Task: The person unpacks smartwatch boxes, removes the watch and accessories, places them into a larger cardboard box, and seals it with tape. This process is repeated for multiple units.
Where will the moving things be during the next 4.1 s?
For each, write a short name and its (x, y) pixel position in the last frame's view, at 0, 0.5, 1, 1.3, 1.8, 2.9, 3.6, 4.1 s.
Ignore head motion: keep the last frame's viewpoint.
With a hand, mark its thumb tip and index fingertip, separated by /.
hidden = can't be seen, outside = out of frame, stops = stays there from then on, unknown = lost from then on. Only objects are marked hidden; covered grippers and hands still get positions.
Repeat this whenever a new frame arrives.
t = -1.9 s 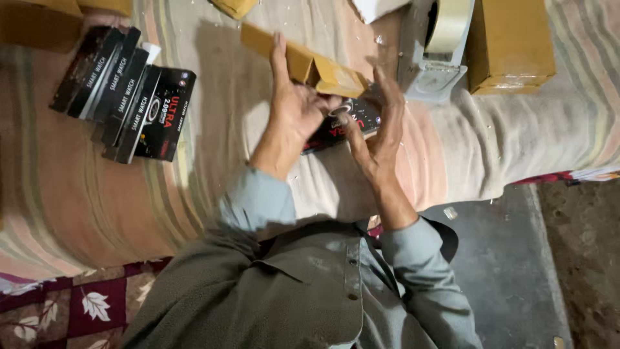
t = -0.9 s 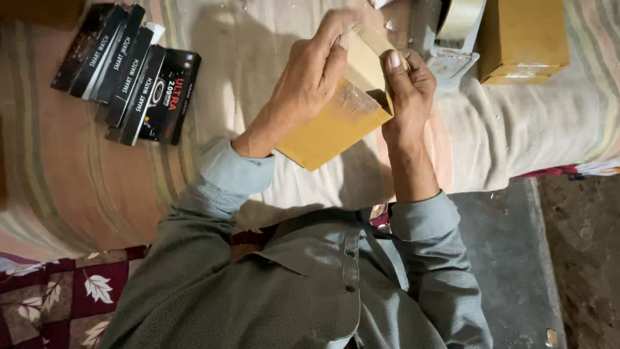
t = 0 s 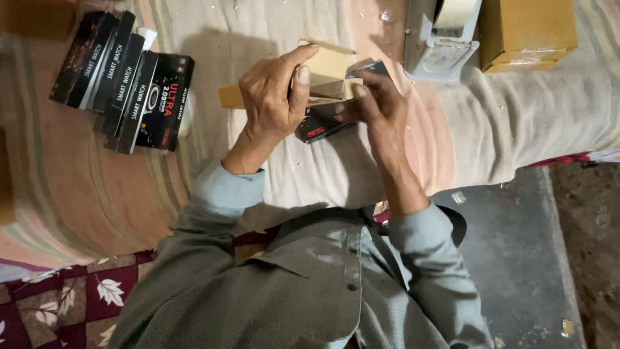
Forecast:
yellow cardboard box: (305, 82) (289, 82) (299, 78) (271, 84) (331, 57) (394, 78) (397, 55) (335, 53)
black smartwatch box: (337, 109) (331, 105) (449, 67) (384, 85) (283, 65) hidden hidden hidden
left hand: (305, 65)/(312, 48) (262, 78)/(277, 53) (293, 49)/(308, 36) (303, 54)/(317, 39) (266, 18)/(303, 4) (385, 19)/outside (442, 102)/(402, 24) (388, 68)/(402, 28)
right hand: (363, 89)/(362, 78) (361, 96)/(382, 86) (506, 112)/(530, 91) (453, 94)/(473, 75) (330, 97)/(375, 43) (460, 55)/(447, 41) (475, 103)/(440, 41) (443, 99)/(436, 93)

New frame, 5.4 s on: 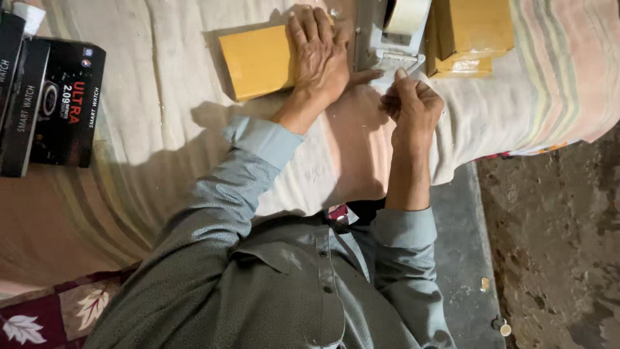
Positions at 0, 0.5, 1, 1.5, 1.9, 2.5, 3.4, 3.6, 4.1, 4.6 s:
yellow cardboard box: (273, 58) (274, 58) (255, 63) (245, 66) (272, 63) (321, 64) (316, 46) (315, 51) (318, 44) (286, 73)
left hand: (372, 73)/(339, 18) (368, 79)/(340, 23) (310, 110)/(264, 43) (301, 96)/(253, 40) (280, 102)/(283, 27) (349, 71)/outside (304, 20)/(283, 25) (288, 12)/(277, 2) (344, 54)/(314, 2) (235, 31)/(230, 35)
right hand: (404, 70)/(398, 88) (381, 82)/(379, 96) (328, 94)/(333, 107) (298, 78)/(331, 71) (326, 106)/(329, 106) (375, 37)/(384, 15) (350, 20)/(357, 39) (350, 27)/(355, 22) (335, 59)/(321, 64) (336, 43)/(336, 44)

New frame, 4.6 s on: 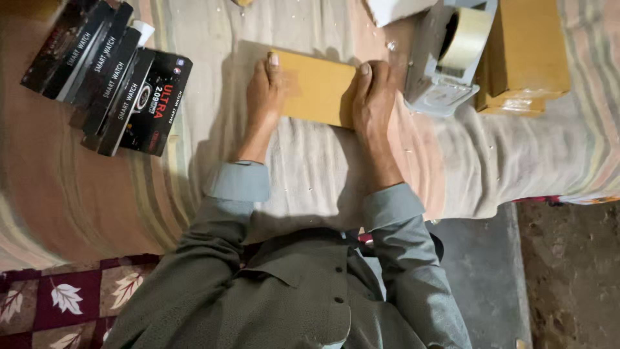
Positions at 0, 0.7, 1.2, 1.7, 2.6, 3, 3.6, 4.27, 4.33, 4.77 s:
yellow cardboard box: (318, 89) (323, 87) (318, 89) (327, 83) (336, 67) (328, 62) (328, 60) (319, 86) (319, 89) outside
left hand: (276, 50)/(272, 53) (304, 51)/(291, 57) (312, 69)/(305, 64) (326, 132)/(318, 68) (330, 77)/(324, 37) (315, 60)/(300, 31) (326, 88)/(297, 50) (274, 56)/(280, 57) (264, 53)/(280, 49) (294, 53)/(300, 59)
right hand: (366, 64)/(367, 65) (364, 62)/(371, 68) (330, 69)/(339, 65) (318, 134)/(356, 75) (355, 68)/(361, 33) (322, 56)/(343, 27) (339, 73)/(365, 45) (318, 127)/(336, 79) (323, 132)/(343, 83) outside

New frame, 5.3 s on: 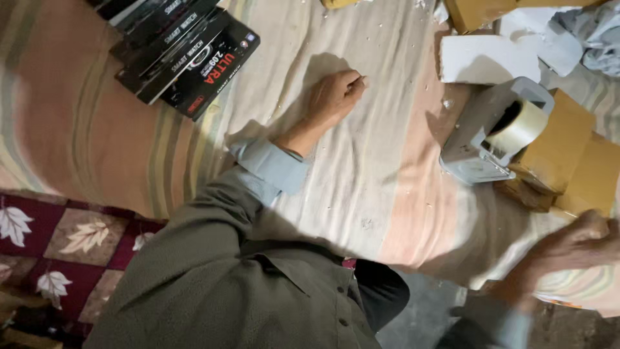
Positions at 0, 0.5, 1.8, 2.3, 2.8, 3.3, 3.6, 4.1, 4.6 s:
black smartwatch box: (211, 66) (211, 66) (390, 97) (398, 103) (399, 99) (357, 64) (296, 56) (297, 51) (297, 51)
white plastic tray: hidden hidden hidden hidden hidden (379, 105) (384, 117) (379, 100) (421, 99)
smartwatch body: hidden hidden hidden hidden hidden (392, 72) (388, 86) (368, 87) (381, 94)
orange watch strap: hidden hidden hidden hidden hidden (402, 98) (403, 96) (339, 84) (339, 84)
orange watch strap with buckle: hidden hidden hidden hidden hidden (390, 102) (402, 106) (351, 92) hidden
left hand: (365, 79)/(358, 86) (291, 79)/(291, 74) (402, 95)/(385, 86) (397, 106)/(384, 101) (400, 105)/(389, 96) (361, 66)/(349, 64) (349, 54)/(333, 35) (348, 49)/(335, 29) (362, 49)/(386, 52)
right hand: (581, 208)/(590, 212) (348, 168)/(349, 171) (389, 123)/(397, 105) (401, 119)/(395, 105) (402, 120)/(394, 109) (402, 125)/(408, 116) (395, 122)/(414, 108) (360, 130)/(402, 98) (433, 120)/(442, 102)

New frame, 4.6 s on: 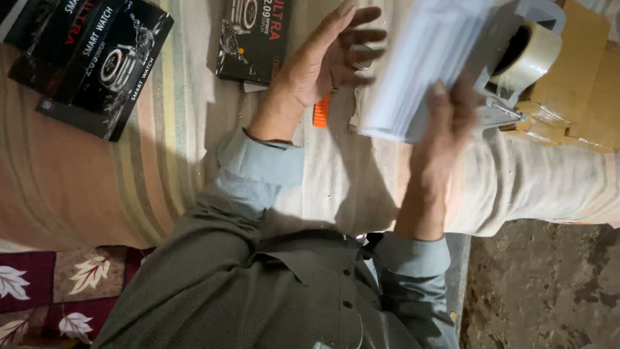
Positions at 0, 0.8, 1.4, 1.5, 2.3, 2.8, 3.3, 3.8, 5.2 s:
white plastic tray: (424, 63) (341, 63) (341, 69) (340, 68) (332, 68) (335, 71) (335, 71) (340, 74) (364, 89)
smartwatch body: (371, 59) (401, 71) (410, 77) (401, 79) (392, 92) (392, 92) (382, 94) (390, 93) (374, 34)
left hand: (342, 10)/(372, 1) (319, 5)/(362, 26) (331, 18)/(363, 45) (327, 18)/(360, 44) (320, 19)/(346, 41) (328, 20)/(350, 43) (328, 19)/(351, 35) (336, 24)/(359, 35) (356, 37)/(378, 47)
right hand: (441, 91)/(451, 63) (440, 66)/(408, 51) (406, 78)/(408, 60) (394, 80)/(404, 66) (409, 112)/(412, 109) (396, 113)/(407, 100) (386, 114)/(392, 98) (409, 98)/(390, 90) (373, 58)/(388, 43)

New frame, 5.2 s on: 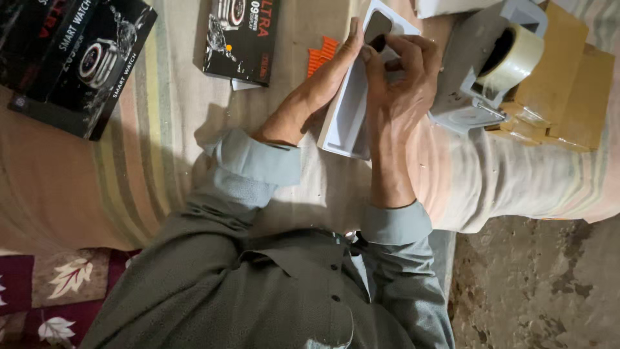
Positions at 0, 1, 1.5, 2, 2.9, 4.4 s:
white plastic tray: (360, 85) (358, 73) (356, 65) (376, 66) (352, 56) (264, 27)
smartwatch body: (378, 30) (371, 17) (368, 11) (375, 14) outside hidden
white charging cable: hidden (395, 79) (409, 83) (361, 80) (344, 77) (261, 32)
right hand: (371, 54)/(386, 40) (386, 98)/(394, 99) (397, 104)/(407, 107) (358, 85)/(362, 81) (391, 44)/(395, 64) (322, 85)/(338, 87)

